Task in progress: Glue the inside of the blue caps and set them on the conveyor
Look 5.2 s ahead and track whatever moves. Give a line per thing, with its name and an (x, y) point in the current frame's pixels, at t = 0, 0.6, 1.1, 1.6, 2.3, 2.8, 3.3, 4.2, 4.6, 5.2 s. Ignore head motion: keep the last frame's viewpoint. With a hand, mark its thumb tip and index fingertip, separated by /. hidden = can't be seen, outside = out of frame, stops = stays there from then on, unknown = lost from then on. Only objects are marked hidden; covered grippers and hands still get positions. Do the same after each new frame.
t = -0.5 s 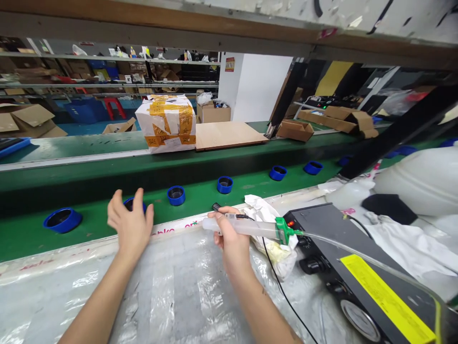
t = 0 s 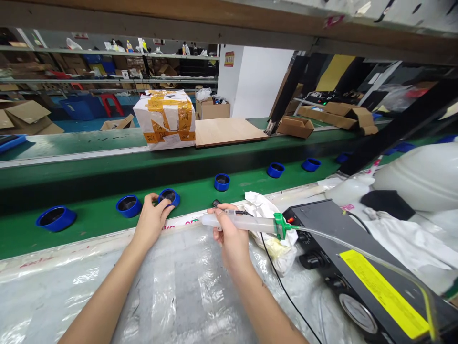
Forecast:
blue cap with black inside: (169, 199) (174, 220) (172, 226) (170, 226) (170, 227) (171, 227) (171, 228) (175, 231) stops
clear glue syringe with green top: (247, 223) (240, 236) (231, 241) (230, 240) (225, 242) (222, 246) (217, 250) (219, 253) (221, 251) (228, 245)
left hand: (171, 206)/(171, 205) (187, 226)/(186, 204) (190, 227)/(190, 212) (188, 227)/(190, 211) (185, 230)/(190, 212) (184, 231)/(192, 214) (187, 230)/(192, 214) stops
right hand: (217, 208)/(222, 207) (207, 216)/(209, 216) (200, 222)/(201, 222) (197, 226)/(197, 226) (192, 230)/(193, 229) (188, 233)/(188, 231) (185, 234)/(186, 230) (185, 232)/(187, 226) (189, 229)/(190, 223) (197, 223)/(199, 219)

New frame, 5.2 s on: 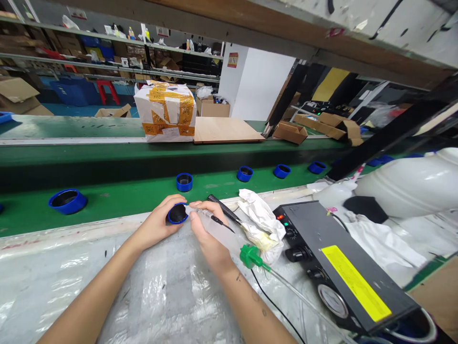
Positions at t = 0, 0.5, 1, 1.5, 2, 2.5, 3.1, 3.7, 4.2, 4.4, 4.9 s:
blue cap with black inside: (177, 214) (177, 214) (174, 212) (172, 210) (122, 189) (79, 199) stops
blue cap with black inside: (184, 182) (184, 182) (184, 182) (184, 182) (184, 182) (184, 182) (180, 210) (179, 212) stops
clear glue syringe with green top: (222, 234) (221, 231) (219, 232) (227, 228) (228, 229) (221, 231) (236, 237) (230, 229) (230, 230) (231, 228) (230, 226)
left hand: (184, 219)/(188, 203) (183, 219)/(187, 203) (183, 218)/(186, 202) (182, 214)/(181, 196) (132, 189)/(108, 181) (162, 199)/(162, 191) (183, 214)/(180, 209) (187, 217)/(185, 202) (188, 221)/(186, 203) stops
right hand: (194, 213)/(196, 209) (196, 211)/(197, 208) (195, 212)/(196, 210) (198, 210)/(200, 207) (199, 210)/(201, 205) (196, 214)/(195, 209) (206, 211)/(204, 208) (202, 210)/(202, 209) (202, 212)/(201, 211) (202, 211)/(201, 212) (199, 215)/(199, 216)

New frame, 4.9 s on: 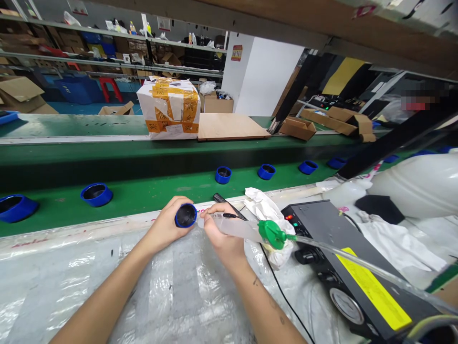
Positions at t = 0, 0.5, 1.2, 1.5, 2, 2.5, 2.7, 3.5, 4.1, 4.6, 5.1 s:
blue cap with black inside: (186, 216) (185, 217) (186, 220) (187, 222) (195, 224) (197, 225) (199, 225) (196, 223) (193, 224) (147, 189) (125, 188)
clear glue syringe with green top: (238, 227) (235, 229) (232, 228) (231, 229) (231, 231) (233, 232) (235, 231) (240, 228) (237, 228) (255, 220) (255, 220)
left hand: (193, 221)/(193, 205) (192, 223)/(194, 207) (191, 225)/(197, 208) (194, 225)/(197, 208) (194, 224)/(197, 208) (196, 224)/(198, 208) (196, 224)/(198, 209) (195, 224)/(197, 208) (196, 223)/(196, 207) (158, 193)/(144, 180) (159, 194)/(161, 185)
right hand: (206, 215)/(206, 216) (201, 219)/(201, 220) (198, 219)/(197, 218) (198, 217)/(198, 217) (196, 216)/(198, 215) (199, 214)/(201, 212) (201, 213)/(203, 210) (209, 208)/(210, 207) (208, 210)/(208, 211) (221, 201)/(224, 198) (223, 200)/(225, 200)

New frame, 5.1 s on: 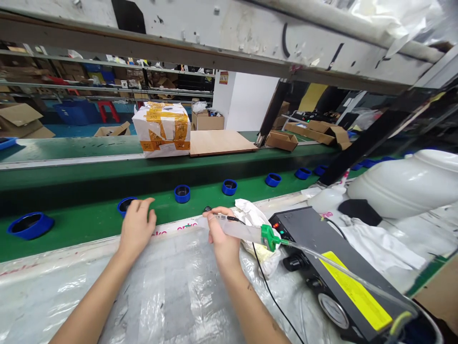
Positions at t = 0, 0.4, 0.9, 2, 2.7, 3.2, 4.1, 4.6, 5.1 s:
blue cap with black inside: (182, 193) (182, 193) (171, 199) (172, 230) (169, 230) (171, 230) (172, 231) stops
clear glue syringe with green top: (240, 230) (243, 231) (243, 230) (232, 242) (228, 238) (227, 236) (221, 236) stops
left hand: (153, 210)/(154, 201) (180, 215)/(182, 211) (175, 215)/(177, 210) (188, 233)/(189, 217) (188, 234)/(188, 219) (188, 234)/(188, 219) (186, 238)/(188, 221) stops
right hand: (210, 212)/(213, 213) (212, 211)/(215, 213) (213, 211)/(216, 213) (202, 222)/(202, 221) (200, 223)/(199, 224) (198, 226)/(198, 227) (193, 230)/(192, 232) (191, 229)/(189, 231) (189, 228)/(189, 230)

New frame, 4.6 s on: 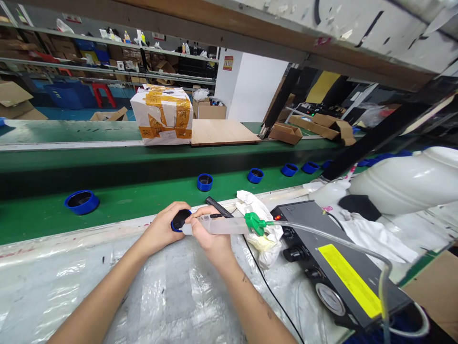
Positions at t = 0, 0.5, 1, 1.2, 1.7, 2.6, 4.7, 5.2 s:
right hand: (193, 218)/(191, 220) (191, 218)/(191, 219) (190, 216)/(191, 216) (191, 216)/(192, 216) (192, 215)/(194, 213) (202, 207)/(205, 208) unknown

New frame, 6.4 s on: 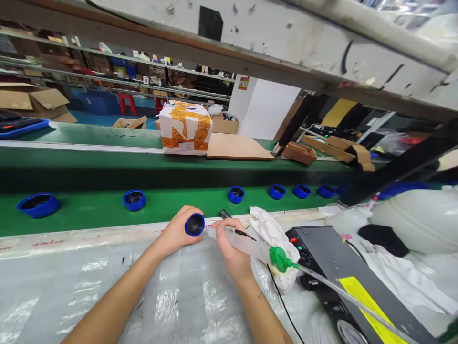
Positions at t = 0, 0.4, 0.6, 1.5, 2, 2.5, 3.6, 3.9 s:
blue cap with black inside: (195, 225) (195, 226) (195, 226) (199, 228) (200, 229) (200, 231) (203, 233) (203, 234)
left hand: (201, 236)/(204, 217) (203, 236)/(204, 217) (203, 236)/(204, 218) (203, 240)/(207, 222) (202, 241)/(208, 222) (206, 244)/(209, 223) stops
right hand: (218, 226)/(218, 227) (216, 228)/(214, 230) (216, 229)/(214, 230) (210, 233)/(209, 233) (211, 233)/(210, 234) (209, 233)/(209, 231) (214, 228)/(216, 226) (219, 225)/(221, 224)

